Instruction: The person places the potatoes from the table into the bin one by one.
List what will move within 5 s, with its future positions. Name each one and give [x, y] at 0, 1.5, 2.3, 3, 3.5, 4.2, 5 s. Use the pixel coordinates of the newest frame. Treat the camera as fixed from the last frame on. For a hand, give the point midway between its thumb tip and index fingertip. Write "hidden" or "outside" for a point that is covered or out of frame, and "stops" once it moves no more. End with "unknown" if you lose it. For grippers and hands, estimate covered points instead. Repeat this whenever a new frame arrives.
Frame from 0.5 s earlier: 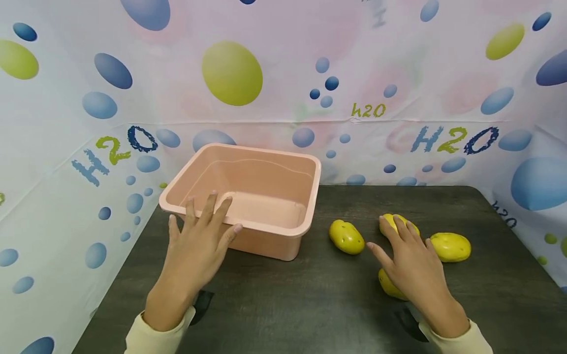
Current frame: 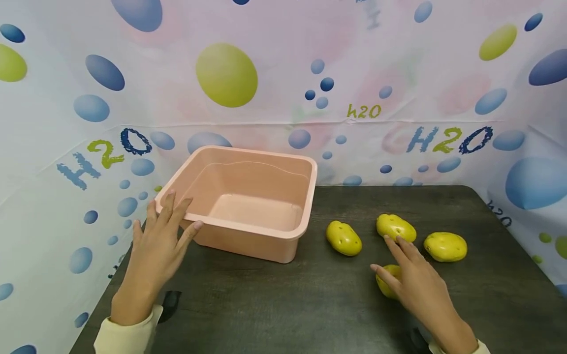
yellow potato: [388, 281] [395, 283] [396, 282] [395, 271] [384, 257] [360, 232] [314, 201]
left hand: [195, 209] [180, 211] stops
right hand: [378, 253] [386, 284] [385, 280] [385, 268] [376, 254] [349, 232] [305, 201]

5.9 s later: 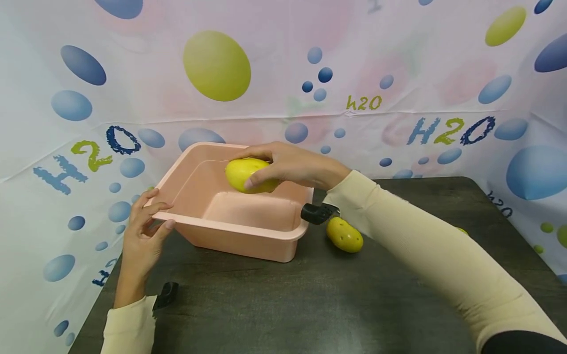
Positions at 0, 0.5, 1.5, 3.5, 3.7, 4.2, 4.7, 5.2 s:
yellow potato: [251, 175] [226, 166] [216, 183] [219, 214] stops
right hand: [236, 172] [211, 161] [200, 179] unknown

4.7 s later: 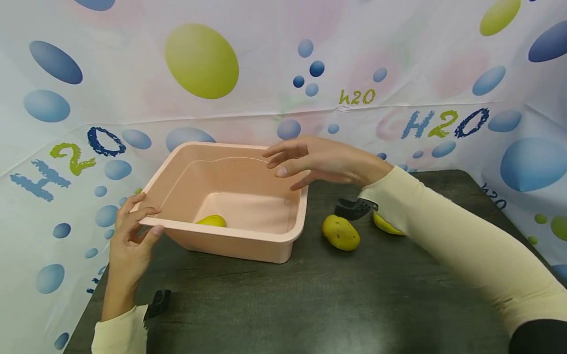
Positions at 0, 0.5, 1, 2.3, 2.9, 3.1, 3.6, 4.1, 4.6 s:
right hand: [270, 163] [320, 174] [340, 196] [333, 221] [328, 229] [327, 230] [326, 234] stops

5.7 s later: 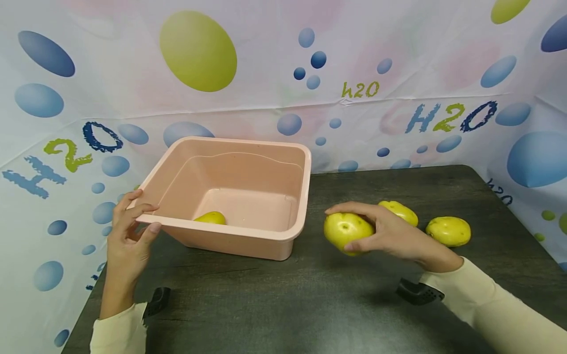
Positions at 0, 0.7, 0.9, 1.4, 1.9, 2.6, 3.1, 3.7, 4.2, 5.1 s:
yellow potato: [348, 233] [339, 210] [326, 199] [286, 172] [253, 154] [221, 160] [201, 155] [196, 165] [200, 178] [225, 194]
right hand: [335, 229] [323, 207] [310, 195] [267, 167] [235, 150] [202, 152] [185, 149] [179, 162] [182, 171] [186, 159]

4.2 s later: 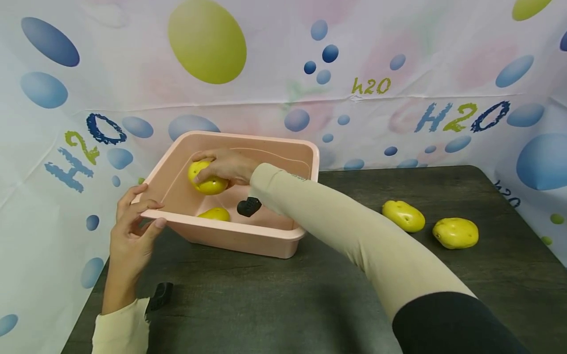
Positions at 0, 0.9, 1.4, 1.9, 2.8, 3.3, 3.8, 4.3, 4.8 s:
yellow potato: [208, 177] [233, 193] stops
right hand: [190, 169] [195, 158] [205, 146] [266, 141] [378, 159] [397, 177] [398, 193] [394, 205] [389, 214]

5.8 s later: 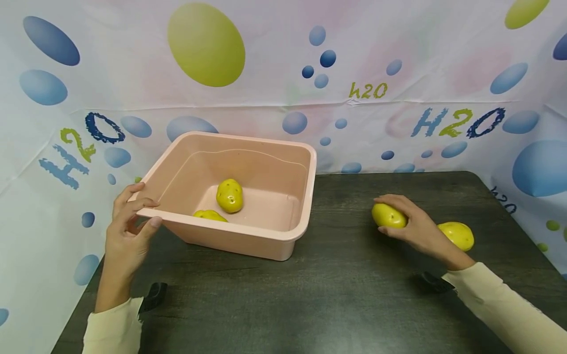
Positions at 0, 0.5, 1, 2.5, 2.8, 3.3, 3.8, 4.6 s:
yellow potato: [390, 217] [387, 211] [386, 212] [323, 188] [293, 169] [253, 156] [236, 160] [248, 172]
right hand: [377, 213] [373, 206] [371, 202] [307, 179] [277, 161] [237, 143] [220, 148] [233, 165]

